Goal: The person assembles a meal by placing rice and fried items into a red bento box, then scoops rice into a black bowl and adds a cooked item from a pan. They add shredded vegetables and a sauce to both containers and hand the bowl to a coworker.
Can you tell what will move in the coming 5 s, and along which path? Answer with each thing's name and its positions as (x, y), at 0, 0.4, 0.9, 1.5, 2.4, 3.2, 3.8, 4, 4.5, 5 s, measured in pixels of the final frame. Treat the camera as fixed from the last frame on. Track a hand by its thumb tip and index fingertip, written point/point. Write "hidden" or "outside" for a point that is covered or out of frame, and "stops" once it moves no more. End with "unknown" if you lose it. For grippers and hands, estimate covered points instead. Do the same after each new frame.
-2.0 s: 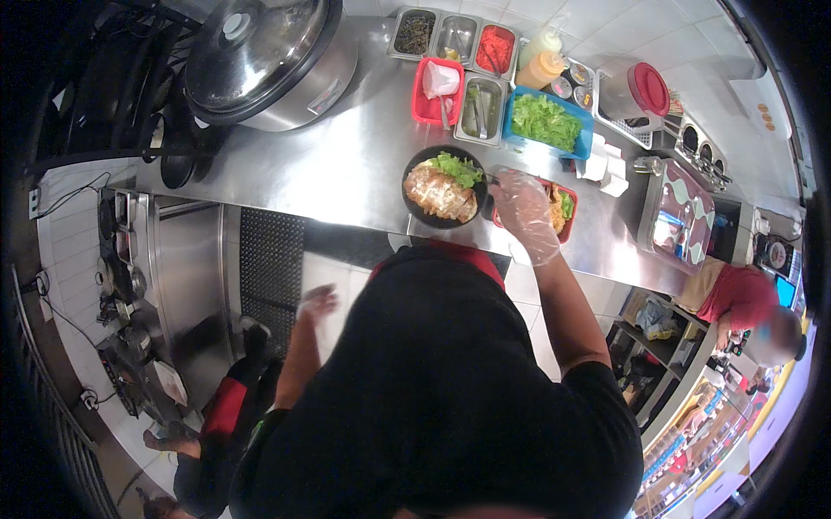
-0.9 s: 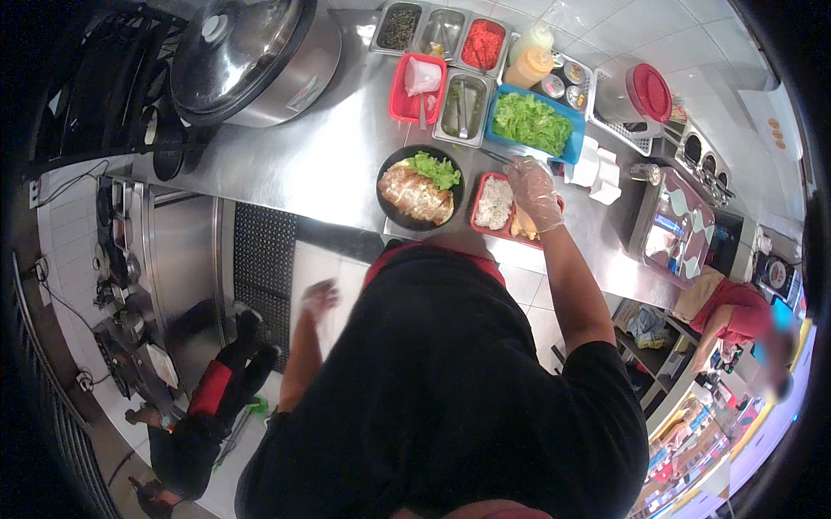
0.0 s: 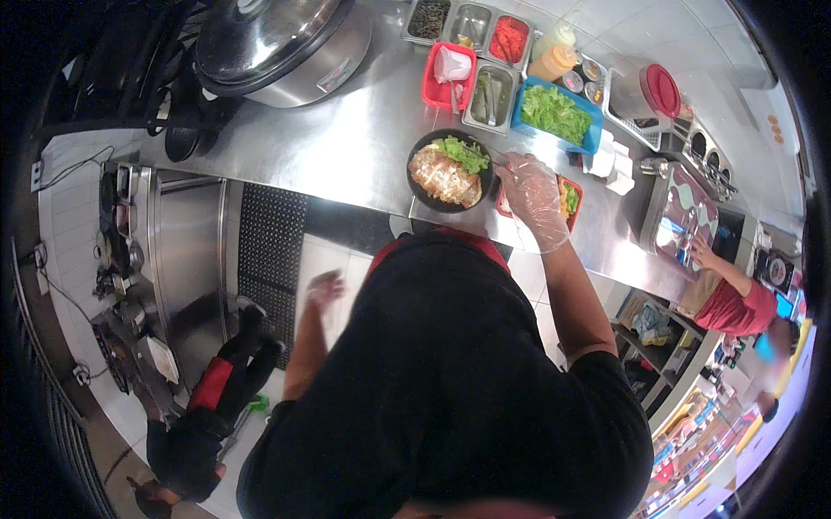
metal tongs: (493, 161) (490, 172) (490, 178) (491, 181) (492, 180) (492, 168) (496, 186) stops
left hand: (330, 277)/(337, 271) (315, 270)/(322, 268) (302, 266)/(304, 265) (304, 264)/(308, 257) (304, 267)/(307, 253) (302, 259)/(305, 254) (330, 221)/(330, 221) (334, 218)/(333, 218) (331, 219)/(331, 218) (324, 194)/(325, 193)
right hand: (503, 173)/(509, 163) (496, 178)/(505, 171) (496, 183)/(504, 179) (498, 189)/(507, 187) (496, 190)/(506, 182) (494, 181)/(502, 178) (484, 189)/(494, 187) (489, 190)/(496, 189) stops

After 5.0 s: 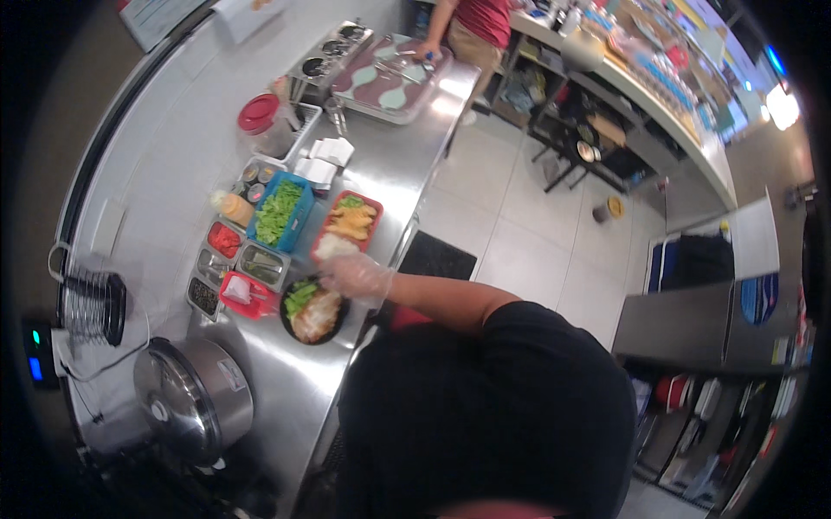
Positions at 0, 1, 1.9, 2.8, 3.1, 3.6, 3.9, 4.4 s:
metal tongs: (316, 279) (335, 279) (337, 251) (297, 226) (284, 217) stops
orange sauce squeeze bottle: (235, 208) (235, 208) (235, 208) (235, 208) (234, 202) (208, 196) (324, 269) (336, 260)
left hand: (339, 411)/(340, 410) (321, 382)/(322, 381) (366, 428)/(367, 424) (410, 436)/(413, 433) (442, 424)/(442, 421) (369, 445)/(369, 435) (370, 447)/(369, 438) (385, 451)/(384, 442)
right hand: (328, 283)/(330, 276) (350, 285)/(354, 281) (356, 249)/(356, 240) (239, 218)/(236, 191) (228, 211)/(226, 194) (210, 205)/(197, 179) (326, 283)/(316, 270) (347, 269)/(343, 256)

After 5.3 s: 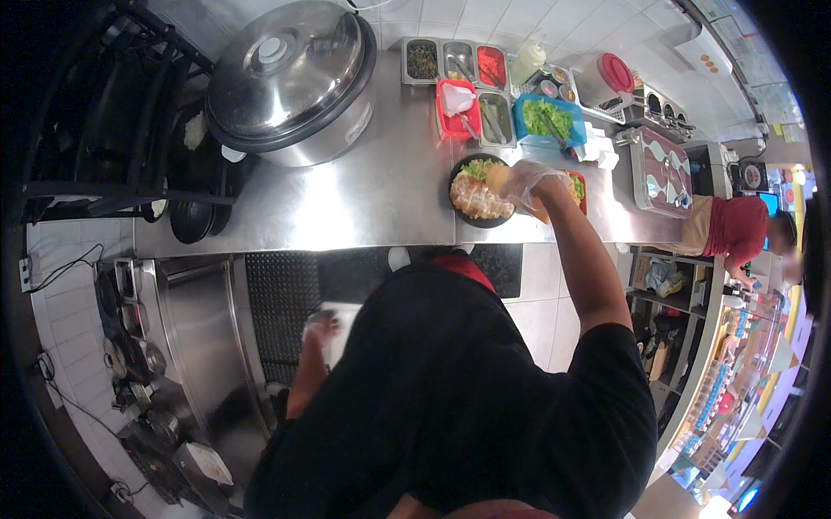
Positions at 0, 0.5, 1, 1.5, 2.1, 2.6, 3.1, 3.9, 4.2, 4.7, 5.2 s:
orange sauce squeeze bottle: (515, 188) (528, 198) (562, 101) (534, 76) stops
metal seasoning shaker: (548, 88) (548, 88) hidden hidden (545, 90) (618, 112) (518, 191) (509, 175) (511, 166) (525, 168) (561, 85)
left hand: (321, 311)/(330, 310) (326, 308)/(330, 307) (346, 302)/(346, 303) (381, 338)/(378, 338) (389, 345)/(390, 341) (378, 340)/(383, 331) (394, 396)/(395, 391) (384, 397)/(384, 385) (381, 387)/(381, 382) (389, 364)/(386, 352) (415, 361)/(415, 356)
right hand: (509, 193)/(519, 190) (519, 203)/(526, 194) (550, 110)/(558, 89) (526, 85)/(530, 70) (543, 91)/(549, 85) (626, 127)/(616, 91) (513, 200)/(507, 174) (512, 161)/(502, 160) (518, 147)/(505, 149) (529, 158)/(514, 156) (557, 83)/(565, 68)

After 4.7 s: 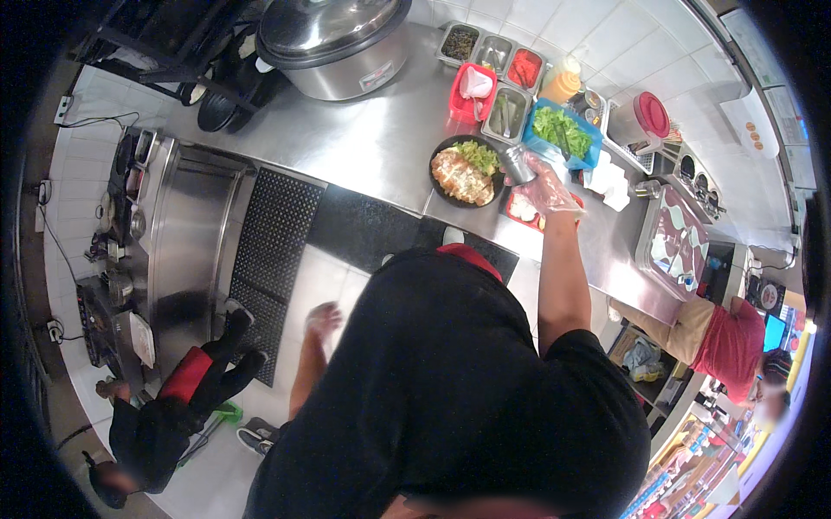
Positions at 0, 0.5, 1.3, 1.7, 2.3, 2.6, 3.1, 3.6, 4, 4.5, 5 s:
black bowl with cutlet and lettuce: (466, 171) (466, 171) (466, 171) (466, 171) (449, 172) (478, 221) (670, 237) (678, 241) (678, 241) (678, 241) (667, 237)
metal seasoning shaker: (517, 165) (590, 108) (580, 106) stops
small blue stapler: (688, 282) (688, 282) (688, 282) (688, 282) (688, 282) (688, 282) (688, 282) (687, 281) (703, 291) (642, 243) (655, 226)
left hand: (327, 312)/(331, 301) (353, 321)/(357, 317) (381, 318)/(383, 319) (381, 355)/(385, 352) (369, 385)/(372, 382) (369, 356)/(370, 355) (434, 291)/(430, 288) (436, 346)/(430, 343) (451, 288)/(451, 288) (509, 259)/(506, 260) (638, 232)/(629, 224)
right hand: (523, 155)/(512, 152) (586, 103)/(601, 94) (559, 127)/(557, 127) (496, 206)/(489, 206) (432, 204)/(427, 211) (489, 249)/(478, 253) (657, 260)/(649, 262) (680, 283)/(683, 276) (686, 294)/(687, 297) (624, 259)/(625, 255) (665, 264)/(667, 264)

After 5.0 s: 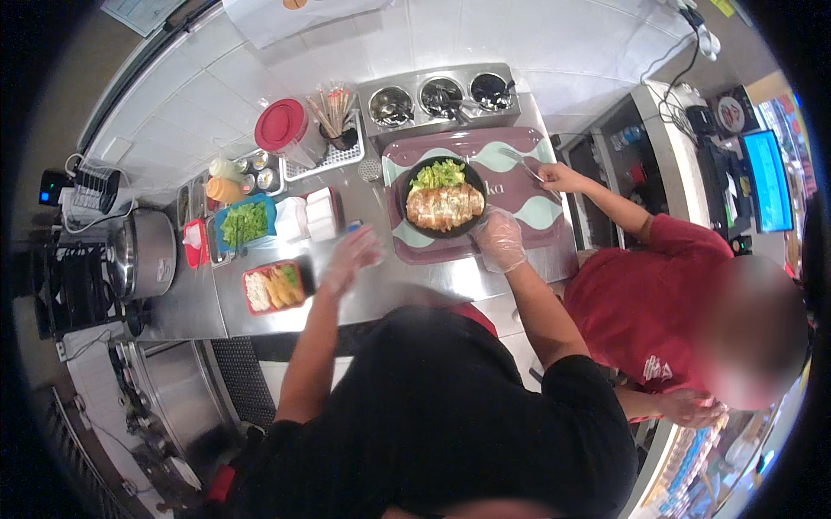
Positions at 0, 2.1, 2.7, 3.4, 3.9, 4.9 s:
black bowl with cutlet and lettuce: (443, 197) (399, 312) hidden hidden hidden hidden
small blue stapler: (355, 230) (316, 320) hidden hidden hidden hidden
small stack of empty black bowls: (131, 322) (131, 322) (131, 322) (131, 322) (131, 322) (150, 322)
left hand: (365, 241)/(369, 231) (352, 428)/(351, 425) (352, 446)/(357, 440) (287, 444)/(293, 440) (187, 424)/(192, 424) (71, 374)/(69, 357)
right hand: (480, 223)/(487, 218) (297, 383)/(294, 369) (254, 410)/(253, 400) (176, 354)/(181, 353) (157, 304)/(167, 307) (160, 319)/(166, 316)

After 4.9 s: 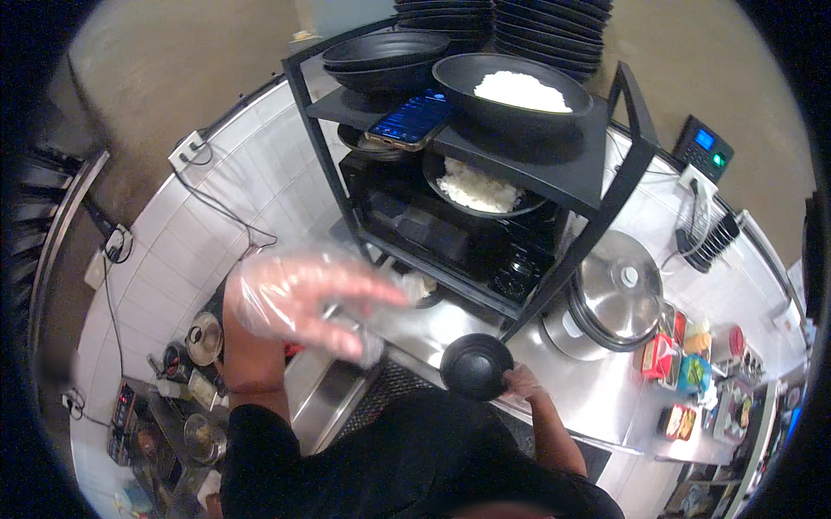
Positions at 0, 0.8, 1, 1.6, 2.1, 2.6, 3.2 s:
small stack of empty black bowls: (476, 367) outside outside (351, 50) (351, 50) hidden hidden
left hand: (351, 357)/(399, 302) (277, 419)/(296, 410) (283, 421)/(297, 412) (288, 416)/(303, 405) (310, 412)/(328, 399) (387, 487)/(411, 469) outside
right hand: (498, 377)/(502, 378) outside/(529, 1) outside outside (799, 267)/(798, 198) (428, 467)/(437, 463) (520, 515)/(521, 501)

